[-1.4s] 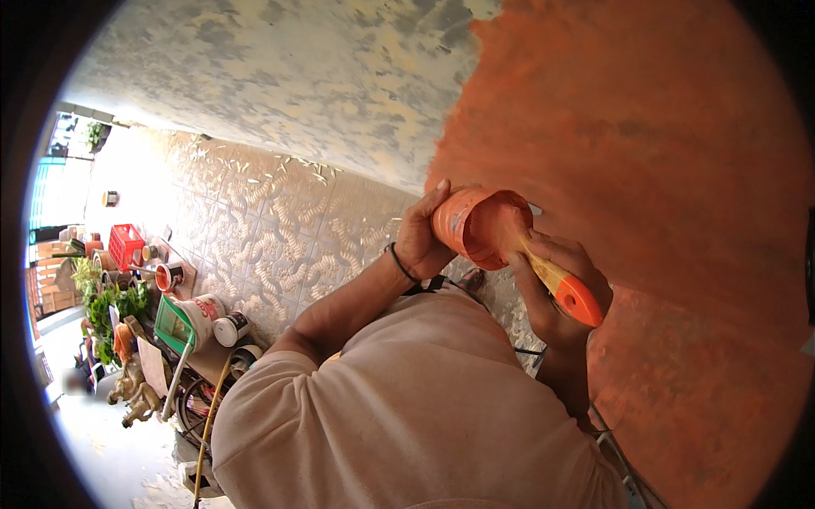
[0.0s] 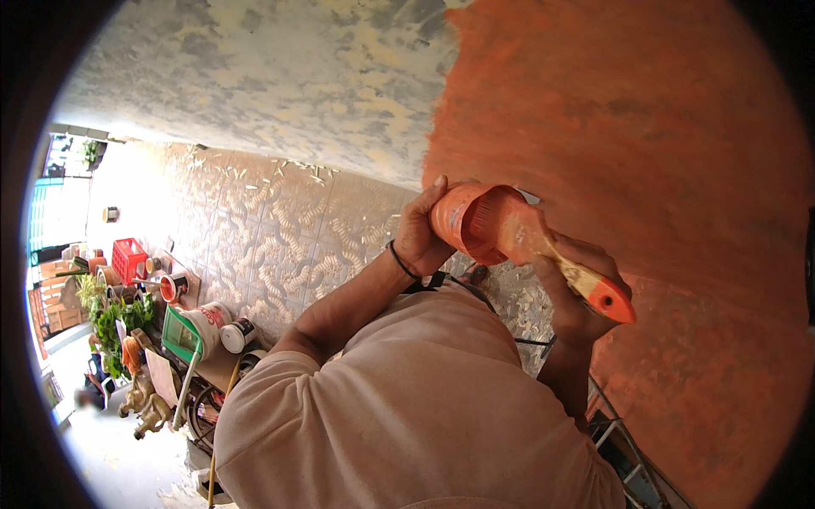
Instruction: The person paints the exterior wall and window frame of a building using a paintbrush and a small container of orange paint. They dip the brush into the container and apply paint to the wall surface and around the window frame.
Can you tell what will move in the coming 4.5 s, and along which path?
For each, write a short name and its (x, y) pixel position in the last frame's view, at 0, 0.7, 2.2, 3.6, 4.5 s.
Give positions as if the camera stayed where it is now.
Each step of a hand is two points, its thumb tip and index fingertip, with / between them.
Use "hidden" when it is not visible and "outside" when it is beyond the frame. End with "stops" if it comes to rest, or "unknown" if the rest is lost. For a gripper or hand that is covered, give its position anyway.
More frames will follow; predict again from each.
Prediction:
small orange paint container: (476, 223) (495, 227) (575, 243) (572, 225) (530, 204)
paintbrush with orange-tipped handle: (550, 258) (583, 250) hidden hidden hidden
left hand: (439, 175)/(480, 183) (468, 179)/(511, 189) (565, 227)/(582, 223) (553, 197)/(584, 205) (509, 169)/(546, 185)
right hand: (536, 262)/(560, 243) (629, 265)/(619, 259) unknown

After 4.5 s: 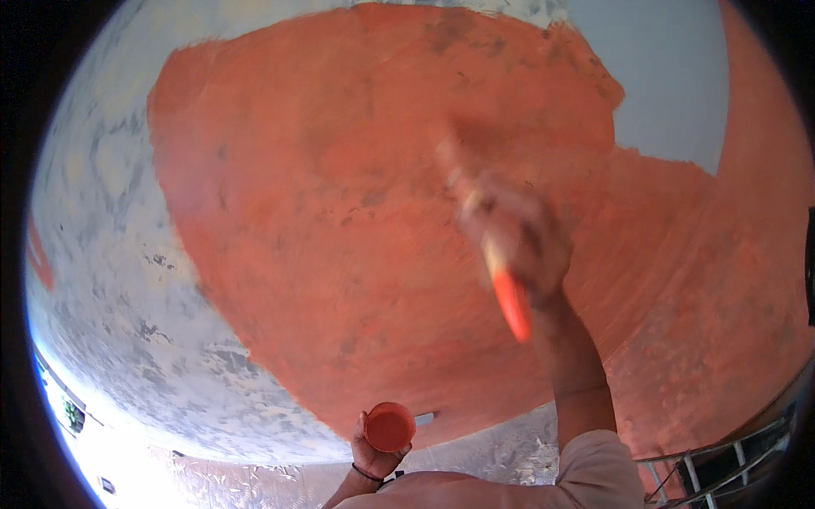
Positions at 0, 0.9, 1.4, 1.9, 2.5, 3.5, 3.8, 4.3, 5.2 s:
small orange paint container: (388, 428) (384, 426) (367, 426) (364, 429) (383, 430) (399, 429) (398, 426) stops
paintbrush with orange-tipped handle: (484, 223) (637, 154) (597, 57) (552, 9) (613, 50) outside outside (656, 21) outside
left hand: (359, 415)/(389, 409) (351, 415)/(380, 406) (332, 414)/(362, 405) (331, 415)/(361, 407) (353, 420)/(381, 412) (377, 424)/(399, 411) (370, 421)/(396, 409) (377, 417)/(402, 406) (381, 419)/(402, 406)
right hand: (493, 215)/(489, 200) (629, 147)/(638, 144) (542, 39)/(558, 29) (515, 10)/(517, 2) (620, 33)/(628, 37) outside outside (652, 5)/(654, 12) outside

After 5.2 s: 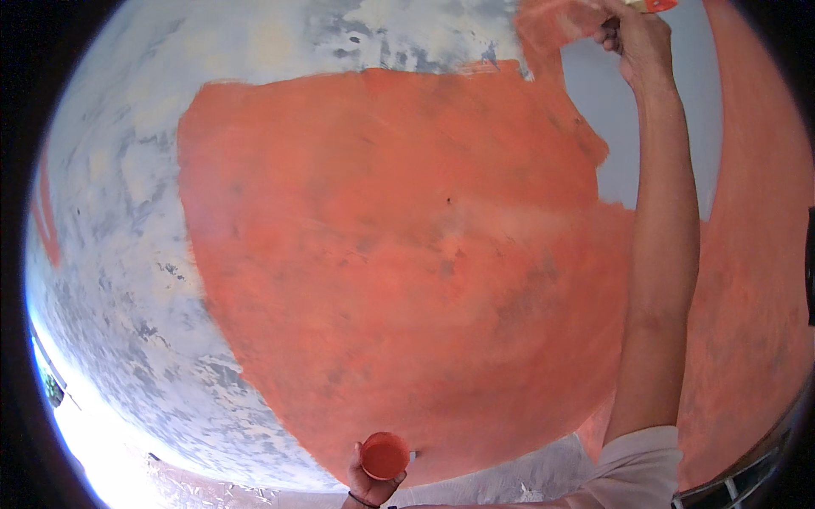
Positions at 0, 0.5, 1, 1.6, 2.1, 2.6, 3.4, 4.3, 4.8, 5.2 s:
small orange paint container: (385, 456) (379, 454) (377, 454) (372, 458) (378, 455) (374, 452) (373, 456) (360, 450) (331, 447) (330, 447)
paintbrush with orange-tipped handle: (611, 10) outside (619, 15) (606, 14) (624, 8) (626, 22) (636, 81) (519, 81) (354, 58) (388, 33)
left hand: (363, 450)/(385, 440) (355, 448)/(377, 438) (353, 448)/(376, 437) (349, 452)/(370, 441) (355, 447)/(378, 439) (349, 447)/(373, 437) (350, 448)/(369, 439) (336, 442)/(360, 433) (309, 438)/(330, 431) (309, 435)/(331, 431)
right hand: outside/(602, 5) outside outside/(624, 7) outside/(596, 6) outside (613, 1)/(610, 12) (626, 64)/(629, 69) (497, 57)/(505, 68) (337, 50)/(351, 43) (365, 22)/(379, 24)

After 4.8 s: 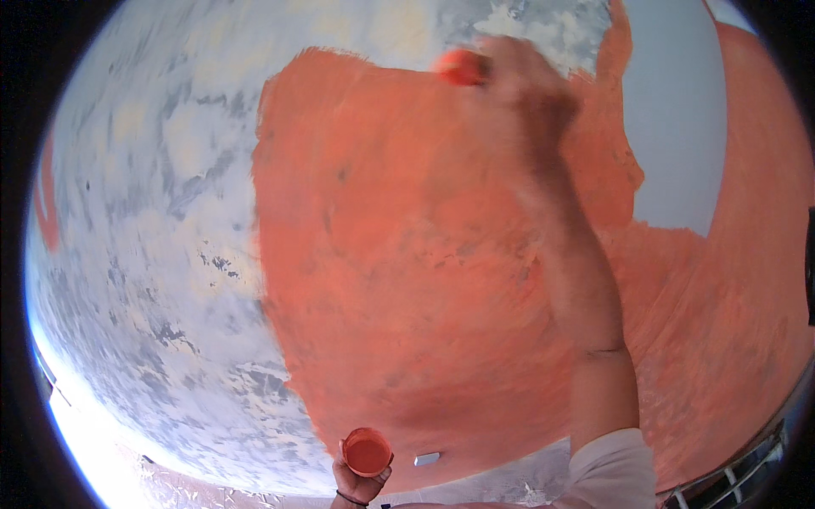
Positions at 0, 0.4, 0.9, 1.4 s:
small orange paint container: (367, 452) (368, 452) (366, 461) (381, 477)
paintbrush with orange-tipped handle: (481, 67) (521, 56) (557, 209) (639, 306)
left hand: (343, 444)/(365, 436) (344, 441)/(368, 435) (341, 451)/(366, 444) (360, 462)/(389, 458)
right hand: (464, 54)/(482, 52) (505, 39)/(512, 43) (551, 203)/(558, 187) (633, 288)/(639, 280)

